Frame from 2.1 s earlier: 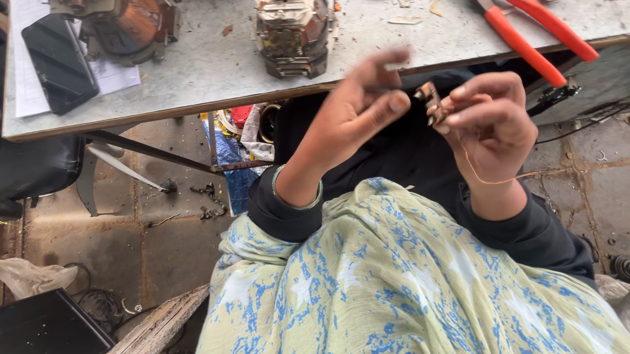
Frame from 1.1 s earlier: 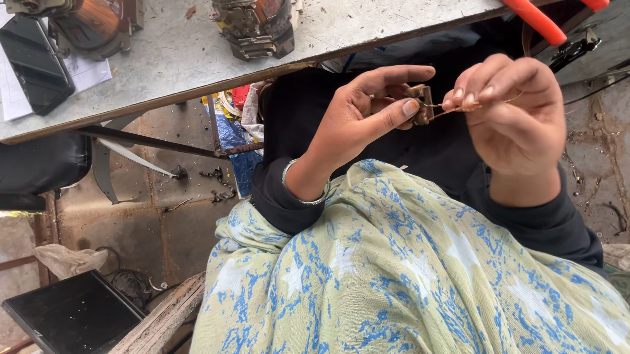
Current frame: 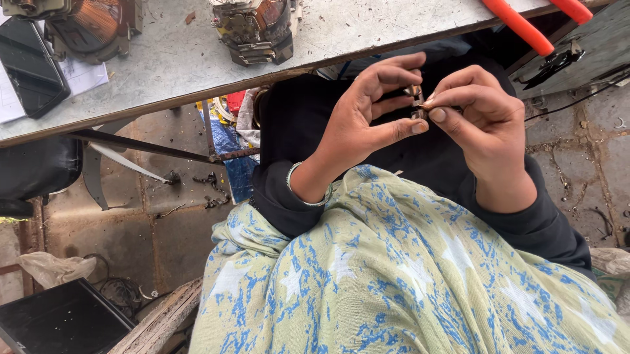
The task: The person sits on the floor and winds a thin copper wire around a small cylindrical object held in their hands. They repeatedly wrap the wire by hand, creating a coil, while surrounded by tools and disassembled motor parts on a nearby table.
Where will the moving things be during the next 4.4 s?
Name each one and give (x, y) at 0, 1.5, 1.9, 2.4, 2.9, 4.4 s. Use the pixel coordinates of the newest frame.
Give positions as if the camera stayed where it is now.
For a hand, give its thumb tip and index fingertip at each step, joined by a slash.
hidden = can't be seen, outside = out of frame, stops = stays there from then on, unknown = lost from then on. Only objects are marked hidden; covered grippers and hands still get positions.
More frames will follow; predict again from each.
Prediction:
small copper-wound coil component: (416, 102) (409, 129) (378, 88) (383, 93) (416, 121) (322, 50)
thin copper wire: (429, 99) (440, 91) (396, 128) (396, 113) (419, 96) (407, 71)
left hand: (417, 130)/(412, 84) (397, 140)/(399, 129) (371, 99)/(371, 96) (375, 105)/(372, 98) (400, 128)/(404, 109) (315, 62)/(324, 52)
right hand: (434, 114)/(434, 105) (478, 93)/(469, 75) (440, 161)/(411, 156) (410, 132)/(402, 120) (423, 116)/(423, 84) (465, 84)/(455, 76)

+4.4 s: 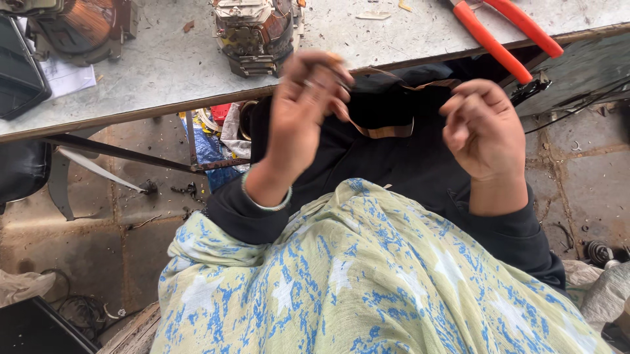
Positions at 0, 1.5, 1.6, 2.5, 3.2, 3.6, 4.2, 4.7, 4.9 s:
small copper-wound coil component: (333, 63) (419, 151) (414, 144) (407, 118) (395, 121) (373, 89) (404, 122) (406, 116) (409, 118)
thin copper wire: (408, 87) hidden hidden (417, 126) (432, 114) (410, 107) (399, 134) (427, 114) (420, 132)
left hand: (325, 75)/(334, 66) (407, 163)/(411, 153) (401, 154)/(403, 142) (395, 126)/(393, 116) (381, 126)/(385, 120) (364, 99)/(361, 93) (393, 122)/(390, 113) (398, 125)/(392, 118) (398, 126)/(392, 118)
right hand: (463, 103)/(454, 95) (434, 140)/(432, 107) (428, 140)/(419, 114) (413, 139)/(418, 130) (458, 124)/(455, 121) (455, 150)/(444, 142) (400, 138)/(408, 120) (437, 120)/(440, 119) (434, 117)/(441, 116)

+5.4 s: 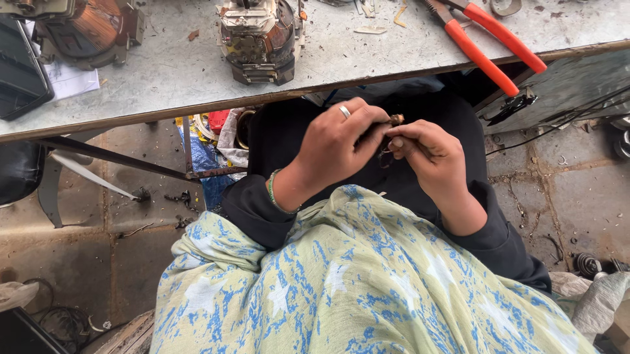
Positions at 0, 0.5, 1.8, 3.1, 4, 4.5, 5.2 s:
small copper-wound coil component: (396, 120) (392, 103) (435, 158) (401, 101) (428, 146) (430, 154) (410, 107)
thin copper wire: (386, 154) (383, 142) (443, 133) (400, 144) (433, 119) (435, 131) (384, 148)
left hand: (385, 127)/(382, 119) (379, 112)/(375, 106) (417, 160)/(418, 149) (390, 109)/(390, 101) (410, 146)/(411, 135) (412, 152)/(414, 142) (398, 116)/(396, 110)
right hand: (396, 141)/(392, 131) (405, 148)/(392, 135) (470, 126)/(461, 119) (419, 159)/(409, 144) (452, 128)/(454, 102) (446, 120)/(447, 118) (413, 145)/(404, 136)

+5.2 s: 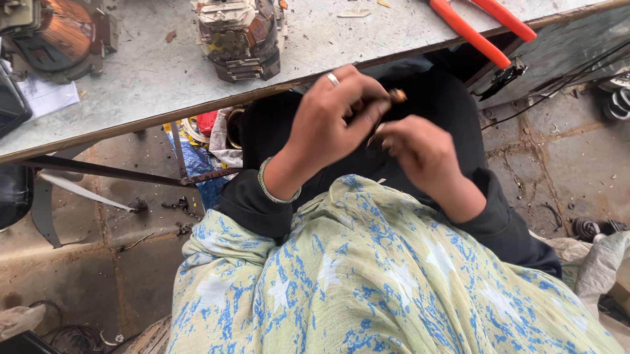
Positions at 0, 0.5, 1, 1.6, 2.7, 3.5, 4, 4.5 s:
small copper-wound coil component: (396, 96) (406, 111) (419, 139) (406, 111) (377, 90) (410, 109) (434, 114) (494, 146)
thin copper wire: (374, 140) (398, 131) (453, 117) (420, 110) (410, 107) (460, 114) (430, 142) (515, 130)
left hand: (385, 107)/(381, 101) (394, 119)/(392, 109) (407, 144)/(407, 134) (396, 115)/(397, 109) (370, 96)/(366, 91) (397, 112)/(408, 95) (429, 116)/(443, 102) (481, 145)/(499, 138)
right hand: (403, 135)/(393, 126) (402, 132)/(406, 109) (495, 99)/(487, 98) (414, 124)/(417, 117) (437, 125)/(431, 121) (487, 146)/(483, 142) (428, 170)/(437, 160) (489, 166)/(515, 139)

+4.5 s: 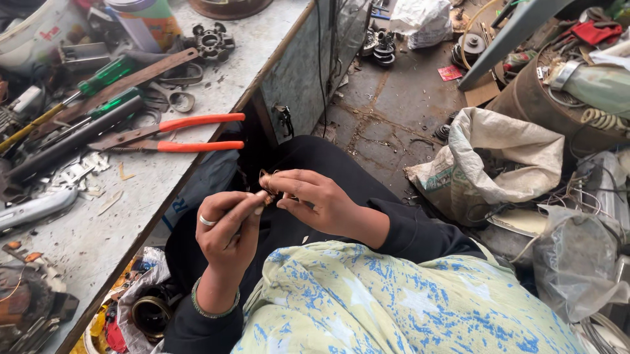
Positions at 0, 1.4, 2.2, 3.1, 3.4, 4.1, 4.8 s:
small copper-wound coil component: (266, 197) (191, 249) (201, 263) (160, 264) (242, 252) (205, 251) (167, 252)
thin copper wire: (265, 177) (213, 254) (216, 260) (192, 238) (243, 236) (219, 275) (185, 252)
left hand: (261, 201)/(258, 193) (189, 252)/(184, 240) (194, 265)/(193, 257) (158, 272)/(151, 265) (236, 257)/(234, 247) (203, 261)/(198, 245) (169, 258)/(165, 249)
right hand: (279, 207)/(269, 183) (239, 262)/(244, 255) (220, 264)/(213, 261) (224, 225)/(212, 230) (231, 192)/(218, 193) (212, 235)/(191, 240) (207, 258)/(195, 254)

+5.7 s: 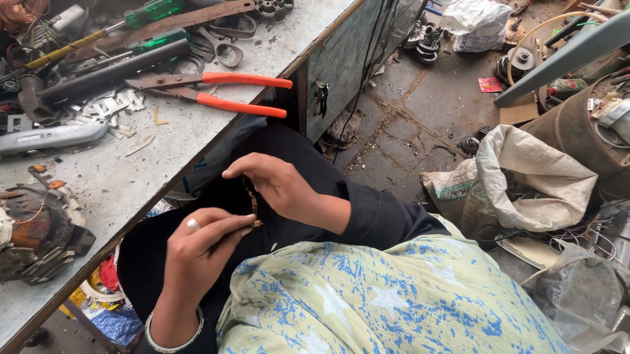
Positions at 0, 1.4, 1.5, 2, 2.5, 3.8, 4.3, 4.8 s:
small copper-wound coil component: (254, 223) (209, 208) (218, 210) (203, 194) (186, 199) (239, 215) (236, 198) (212, 200)
thin copper wire: (252, 199) (223, 218) (229, 217) (226, 193) (210, 210) (246, 185) (247, 187) (231, 213)
left hand: (244, 229)/(243, 214) (207, 213)/(199, 203) (212, 213)/(203, 203) (197, 202)/(191, 191) (182, 206)/(177, 193) (233, 222)/(230, 210) (228, 207)/(226, 193) (207, 204)/(202, 196)
right hand: (255, 180)/(232, 178) (243, 204)/(226, 201) (243, 200)/(229, 198) (253, 196)/(239, 196) (236, 219)/(220, 220) (242, 174)/(238, 168) (261, 165)/(273, 161) (252, 215)/(228, 213)

